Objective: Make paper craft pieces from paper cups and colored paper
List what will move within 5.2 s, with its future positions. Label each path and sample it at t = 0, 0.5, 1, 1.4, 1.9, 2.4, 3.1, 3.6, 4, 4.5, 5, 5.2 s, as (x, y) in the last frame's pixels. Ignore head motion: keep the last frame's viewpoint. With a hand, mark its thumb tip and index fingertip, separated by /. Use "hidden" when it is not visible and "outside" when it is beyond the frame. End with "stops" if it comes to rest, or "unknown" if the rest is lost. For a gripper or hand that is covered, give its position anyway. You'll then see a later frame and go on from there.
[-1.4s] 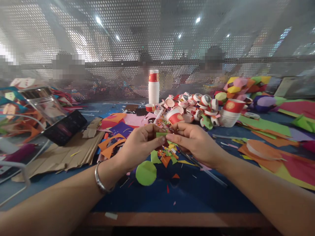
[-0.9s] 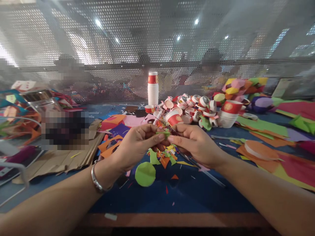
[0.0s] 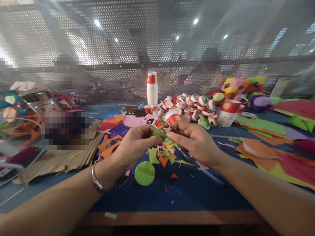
small green paper piece: (160, 134) (156, 125) (150, 122) (150, 121) (150, 120) (150, 120) (150, 120) (155, 121) (156, 123) (156, 122) (157, 123) (158, 125)
left hand: (165, 139)/(163, 138) (151, 127)/(155, 128) (147, 125)/(147, 126) (147, 124)/(147, 125) (147, 123)/(148, 124) (147, 125)/(148, 126) (147, 124)/(148, 125) (152, 124)/(153, 125) (155, 125)/(154, 126) (155, 124)/(154, 126) (155, 124)/(156, 127) (158, 127)/(158, 129)
right hand: (165, 133)/(169, 138) (168, 130)/(175, 139) (169, 125)/(168, 143) (169, 124)/(168, 144) (169, 124)/(168, 144) (170, 124)/(168, 143) (169, 124)/(169, 144) (171, 124)/(171, 144) (169, 125)/(173, 144) stops

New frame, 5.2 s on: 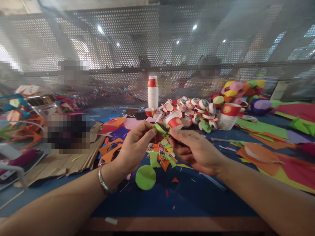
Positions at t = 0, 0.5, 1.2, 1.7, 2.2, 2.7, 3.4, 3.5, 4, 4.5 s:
small green paper piece: (159, 128) (152, 132) (160, 146) (161, 141) (162, 136) (152, 126) (148, 124) (148, 124) (149, 124) (152, 126)
metal scissors: (169, 132) (173, 123) (168, 131) (171, 131) (172, 127) (166, 130) stops
left hand: (159, 130)/(160, 133) (151, 130)/(152, 137) (165, 138)/(167, 156) (161, 142)/(162, 145) (164, 138)/(160, 140) (149, 130)/(152, 129) (145, 128)/(149, 126) (145, 127)/(149, 125) (147, 127)/(147, 126) (155, 130)/(149, 130)
right hand: (170, 130)/(176, 147) (176, 120)/(180, 137) (166, 149)/(166, 144) (166, 143)/(168, 142) (168, 137)/(171, 138) (169, 131)/(170, 146) (169, 129)/(168, 148) (169, 129)/(167, 148) (171, 128)/(169, 148) (171, 128)/(172, 147)

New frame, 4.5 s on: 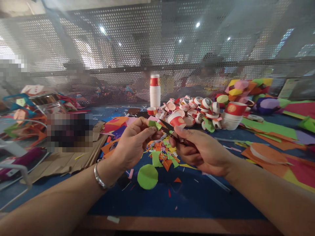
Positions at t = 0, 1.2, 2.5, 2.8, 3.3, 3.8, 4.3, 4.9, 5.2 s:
small green paper piece: (155, 125) (159, 129) (161, 139) (169, 146) (166, 144) (166, 138) (168, 145) (157, 128) (157, 127)
metal scissors: (169, 130) (171, 133) (172, 134) (169, 143) (169, 141) (174, 129) (175, 129) (168, 136) (167, 136)
left hand: (158, 129)/(152, 128) (163, 132)/(144, 129) (162, 143)/(159, 134) (165, 146)/(165, 139) (164, 144)/(165, 137) (166, 141)/(157, 131) (168, 145)/(170, 143) (157, 130)/(159, 123) (156, 130)/(159, 122)
right hand: (173, 126)/(175, 146) (174, 129)/(179, 149) (166, 144)/(174, 144) (166, 157)/(166, 147) (167, 153)/(166, 146) (169, 138)/(171, 137) (169, 138)/(174, 141) (170, 134)/(171, 140) (168, 137)/(171, 147)

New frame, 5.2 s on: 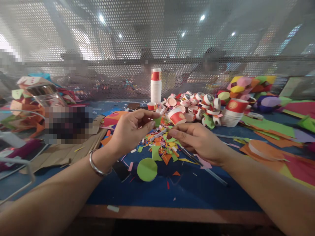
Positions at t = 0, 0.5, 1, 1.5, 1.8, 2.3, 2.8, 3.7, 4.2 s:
small green paper piece: (157, 121) (160, 123) (161, 123) (161, 124) (162, 126) (162, 126) (162, 128) (156, 123) (167, 129)
metal scissors: (167, 130) (167, 131) (167, 131) (167, 131) (168, 132) (169, 132) (169, 132) (172, 124) (175, 120)
left hand: (157, 124)/(159, 116) (158, 125)/(163, 118) (161, 127)/(164, 118) (159, 129)/(164, 121) (159, 131)/(165, 122) (160, 131)/(165, 122) (161, 132)/(166, 123) (157, 126)/(159, 118) (168, 134)/(171, 126)
right hand: (168, 131)/(171, 141) (169, 130)/(173, 141) (170, 129)/(174, 141) (168, 132)/(173, 143) (167, 132)/(174, 145) (166, 134)/(173, 144) (167, 130)/(174, 145) (176, 122)/(184, 133) (171, 128)/(175, 131)

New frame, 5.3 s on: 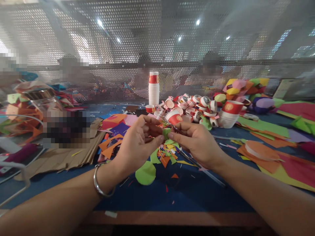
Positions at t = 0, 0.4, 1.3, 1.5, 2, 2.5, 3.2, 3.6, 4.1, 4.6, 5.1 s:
small green paper piece: (166, 133) (166, 132) (164, 133) (162, 131) (153, 125) (166, 139) (165, 139) (164, 138) (164, 134) (165, 134) (166, 133)
left hand: (167, 137)/(158, 126) (166, 137)/(155, 122) (167, 138)/(155, 132) (163, 135)/(153, 130) (157, 127)/(150, 121) (167, 145)/(164, 135) (168, 144)/(162, 136) (168, 140)/(159, 135) (163, 137)/(157, 130) (160, 146)/(167, 154) (168, 139)/(160, 132)
right hand: (166, 134)/(169, 136) (165, 136)/(167, 135) (166, 134)/(169, 136) (166, 133)/(171, 136) (167, 129)/(172, 139) (167, 133)/(167, 134) (167, 137)/(168, 138) (165, 139)/(167, 137) (165, 134)/(169, 135) (168, 130)/(179, 138) (165, 138)/(170, 140)

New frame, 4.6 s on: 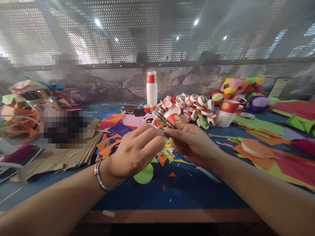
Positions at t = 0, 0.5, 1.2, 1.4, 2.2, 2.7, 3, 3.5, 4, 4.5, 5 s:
metal scissors: (167, 122) (169, 129) stops
left hand: (157, 145)/(164, 152) (165, 138)/(157, 131) (165, 137)/(159, 132) (165, 137)/(160, 132) (165, 134)/(156, 135) (167, 134)/(157, 135) (166, 134)/(157, 137) (167, 134)/(159, 137) (164, 134)/(160, 131) (165, 136)/(159, 135) (164, 136)/(157, 134)
right hand: (164, 129)/(176, 137) (161, 137)/(166, 139) (162, 135)/(166, 139) (163, 136)/(169, 139) (164, 134)/(168, 138) (164, 134)/(169, 139) (163, 134)/(168, 138) (165, 134)/(170, 138) (163, 135)/(169, 137) (161, 140)/(168, 140) (162, 135)/(167, 139)

